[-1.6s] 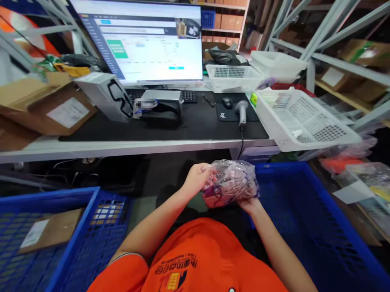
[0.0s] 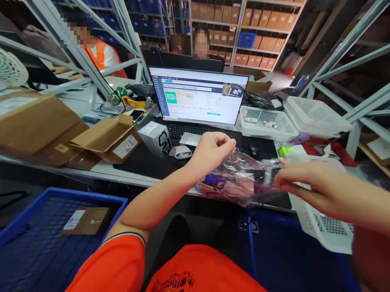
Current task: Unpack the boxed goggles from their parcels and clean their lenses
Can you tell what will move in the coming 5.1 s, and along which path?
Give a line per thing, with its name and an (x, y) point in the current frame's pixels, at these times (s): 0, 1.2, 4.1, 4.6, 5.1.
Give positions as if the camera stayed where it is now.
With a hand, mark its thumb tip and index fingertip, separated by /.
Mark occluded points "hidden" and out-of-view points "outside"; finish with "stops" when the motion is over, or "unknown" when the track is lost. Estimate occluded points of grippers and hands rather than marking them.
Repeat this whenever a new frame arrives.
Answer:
clear plastic bag of tags: (238, 178) (253, 165) (271, 156) (291, 146) (281, 155)
left hand: (235, 143)/(231, 155) (232, 155)/(234, 161) (248, 151)/(250, 157) (248, 149)/(253, 153) (240, 156)/(248, 161)

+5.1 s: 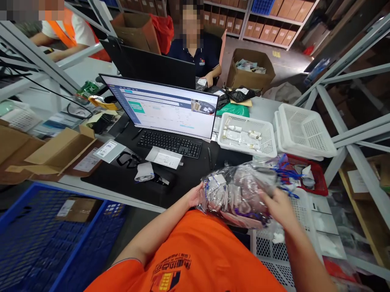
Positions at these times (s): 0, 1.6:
clear plastic bag of tags: (238, 195) (218, 190)
bunch of blue-corded tags: (286, 174) (299, 171)
left hand: (205, 181)/(211, 188) (198, 189)/(196, 192)
right hand: (260, 192)/(262, 198) (298, 171)/(298, 174)

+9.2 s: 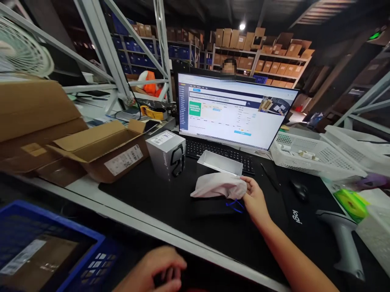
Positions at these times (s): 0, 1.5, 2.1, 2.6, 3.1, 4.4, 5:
sleeved goggles with blue tag: (221, 189) (223, 156) (209, 173) (216, 174) (202, 173) hidden hidden
white protective lens sleeve: (218, 183) (251, 161) (299, 157) (286, 159) hidden (212, 182) (209, 184)
mirrored goggle lens: hidden hidden hidden hidden hidden (264, 162) (242, 172)
left hand: (181, 264)/(189, 251) (203, 158)/(199, 168) (190, 174)/(189, 168) (221, 175)/(222, 171) (191, 169)/(194, 169) (183, 179)/(195, 177) (190, 182)/(205, 180)
right hand: (236, 189)/(240, 179) (272, 157)/(277, 152) (330, 162)/(335, 150) (313, 160)/(316, 150) unknown

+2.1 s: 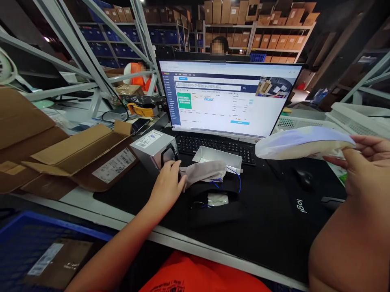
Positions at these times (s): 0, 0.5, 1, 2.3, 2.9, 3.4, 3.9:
sleeved goggles with blue tag: (204, 172) (212, 173) (196, 173) hidden hidden hidden (178, 172)
white protective lens sleeve: (303, 144) (288, 147) hidden (211, 176) (209, 178) (193, 172) (193, 172)
mirrored goggle lens: hidden hidden hidden (263, 155) (239, 169) (238, 165) (243, 159)
left hand: (184, 175)/(183, 167) (218, 173)/(218, 167) (185, 169)/(188, 168) (177, 181)/(190, 177) (187, 181)/(202, 177) (213, 184)/(216, 149) (237, 172)/(236, 166)
right hand: (341, 150)/(348, 136) (321, 149)/(324, 137) unknown

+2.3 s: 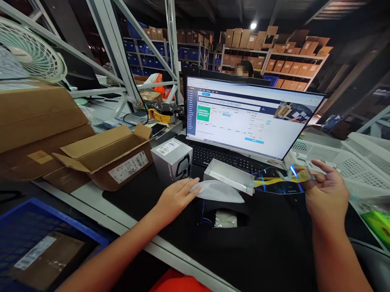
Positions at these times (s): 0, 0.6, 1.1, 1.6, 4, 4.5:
white protective lens sleeve: (218, 191) (215, 192) (199, 184) stops
mirrored goggle lens: (282, 179) (255, 190) (255, 186) (261, 181) hidden (247, 145)
left hand: (189, 193)/(202, 191) (196, 194)/(212, 192) (227, 203)/(234, 167) (254, 194)/(254, 187) unknown
right hand: (298, 171)/(310, 161) (273, 175)/(279, 168) (275, 178)/(283, 170) (283, 173)/(268, 183) unknown

